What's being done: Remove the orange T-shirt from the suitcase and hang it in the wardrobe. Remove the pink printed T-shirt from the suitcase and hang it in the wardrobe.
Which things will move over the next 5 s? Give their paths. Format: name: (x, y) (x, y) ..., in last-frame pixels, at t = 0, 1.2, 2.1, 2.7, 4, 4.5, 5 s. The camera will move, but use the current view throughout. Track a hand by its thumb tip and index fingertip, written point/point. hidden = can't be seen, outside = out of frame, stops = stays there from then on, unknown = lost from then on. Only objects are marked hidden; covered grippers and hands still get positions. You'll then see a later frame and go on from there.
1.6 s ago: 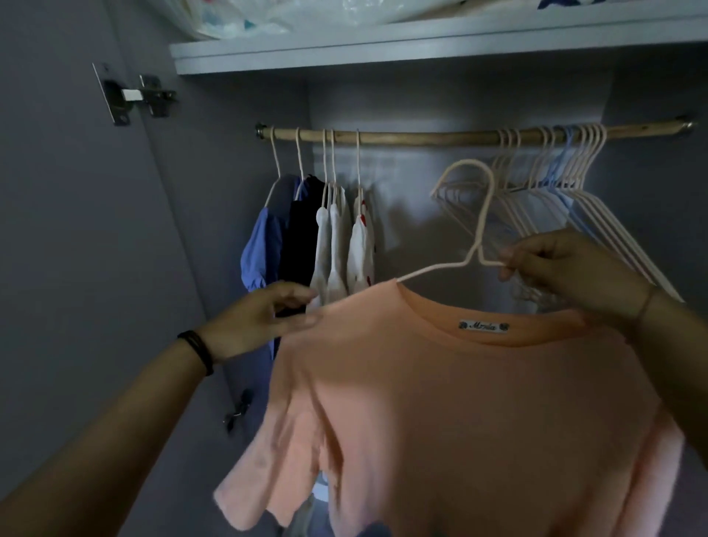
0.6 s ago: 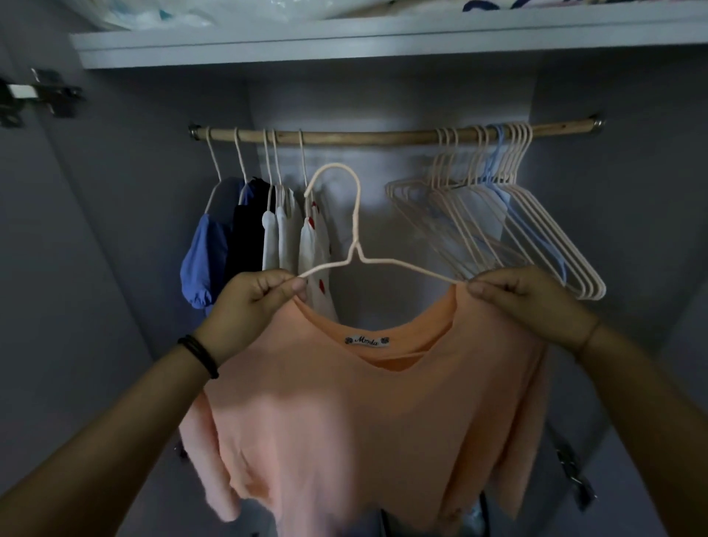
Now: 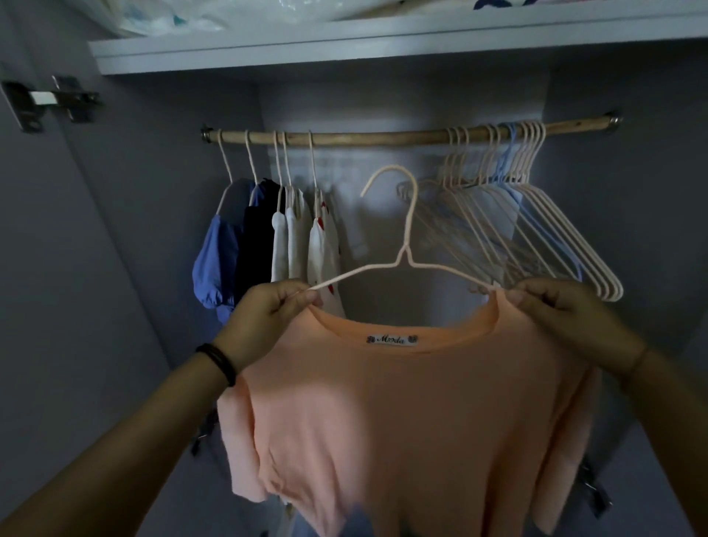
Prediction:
orange T-shirt: (404, 421) (554, 515) (421, 321) (365, 310) (329, 485) stops
pale pink hanger: (405, 250) (467, 318) (394, 165) (341, 181) hidden hidden hidden
left hand: (315, 294)/(322, 306) (559, 372)/(569, 385) (428, 210)/(439, 203) (361, 223)/(371, 226) outside unknown
right hand: (510, 290)/(512, 314) (641, 404)/(623, 443) (448, 251)/(428, 255) (367, 253)/(352, 261) outside unknown

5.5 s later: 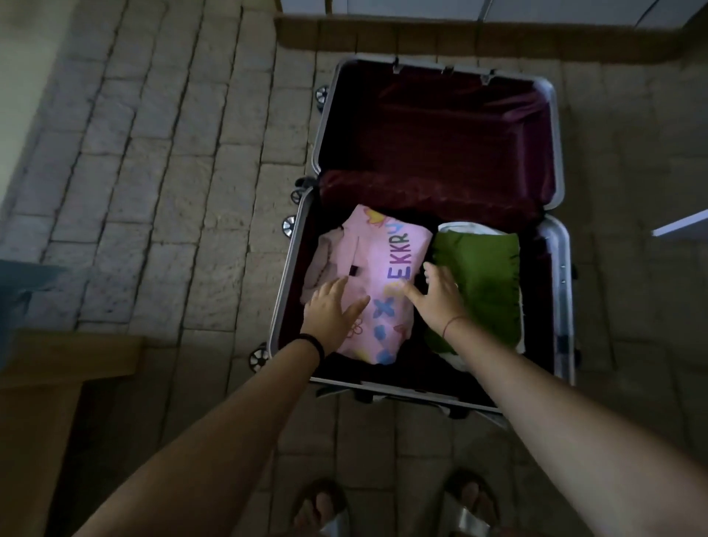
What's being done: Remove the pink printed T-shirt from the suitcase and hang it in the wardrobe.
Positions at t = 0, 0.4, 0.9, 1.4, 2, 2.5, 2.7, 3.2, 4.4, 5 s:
pink printed T-shirt: (376, 282) (371, 283) (396, 258) hidden hidden hidden hidden hidden hidden hidden
left hand: (368, 296)/(344, 275) (363, 271)/(344, 271) (382, 249)/(350, 235) unknown
right hand: (398, 281)/(423, 267) (381, 267)/(401, 255) (401, 222)/(399, 231) unknown

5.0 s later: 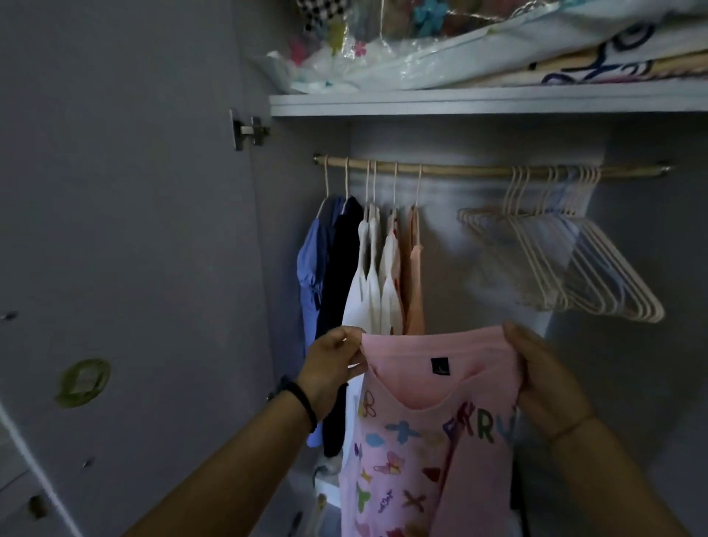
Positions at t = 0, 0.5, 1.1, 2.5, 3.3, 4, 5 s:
pink printed T-shirt: (431, 437) (433, 389) (437, 323) (438, 350) (459, 373) (457, 364) (464, 370)
pale pink hanger: (506, 213) (506, 213) (510, 201) (539, 266) (563, 282) (544, 320) (549, 328)
left hand: (359, 332)/(368, 342) (389, 302)/(397, 315) (451, 251)/(441, 268) (449, 265)/(441, 279) (462, 261)/(442, 284) (391, 256)/(395, 271) (386, 251)/(390, 266)
right hand: (501, 323)/(490, 330) (512, 297)/(505, 308) (526, 236)/(520, 231) (530, 262)/(525, 281) (554, 279)/(544, 295) (535, 314)/(541, 340) (541, 326)/(554, 354)

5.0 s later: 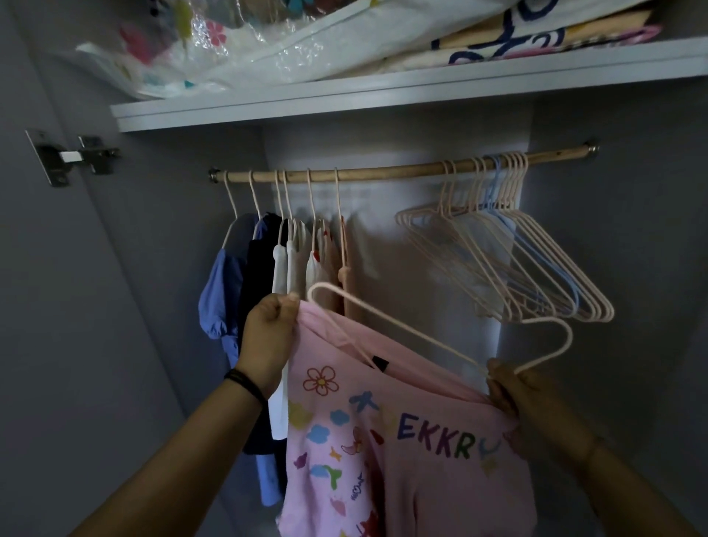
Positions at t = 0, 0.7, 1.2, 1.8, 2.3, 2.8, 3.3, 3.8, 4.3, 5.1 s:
pink printed T-shirt: (404, 437) (430, 468) (417, 454) (393, 460) (459, 490) outside outside outside (527, 428) (407, 308)
pale pink hanger: (494, 374) (431, 330) (397, 300) (381, 304) (470, 335) (510, 381) (520, 389) (526, 358) (464, 279) (378, 199)
left hand: (294, 292)/(301, 310) (376, 323)/(368, 343) (320, 328)/(329, 341) (302, 334)/(310, 341) (362, 364)/(362, 374) (477, 401)/(479, 404) (605, 453)/(610, 481) (596, 410)/(601, 432) (514, 305)/(511, 321) (407, 223)/(410, 225)
right hand: (489, 359)/(506, 396) (406, 319)/(434, 353) (442, 299)/(435, 312) (486, 340)/(511, 362) (577, 393)/(605, 420) (635, 476)/(660, 524) (653, 505)/outside (680, 527)/(647, 525) (566, 360)/(547, 370) (417, 246)/(409, 264)

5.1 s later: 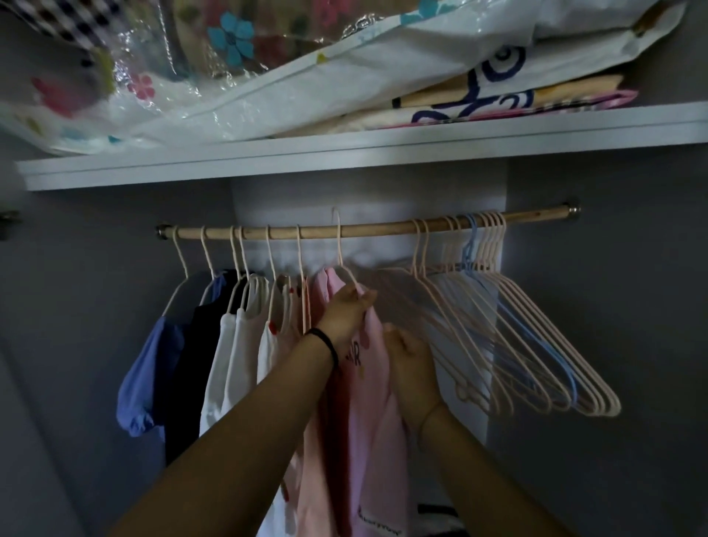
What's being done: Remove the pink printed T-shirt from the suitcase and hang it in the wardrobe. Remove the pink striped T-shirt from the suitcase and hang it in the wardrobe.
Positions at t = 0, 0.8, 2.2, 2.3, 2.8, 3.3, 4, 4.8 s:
pink printed T-shirt: (367, 410) (346, 442) hidden hidden hidden hidden hidden hidden
pale pink hanger: (341, 264) (317, 276) hidden hidden hidden hidden hidden hidden
left hand: (374, 291)/(377, 293) (339, 309)/(329, 292) unknown
right hand: (383, 323)/(373, 345) (383, 324)/(383, 310) unknown

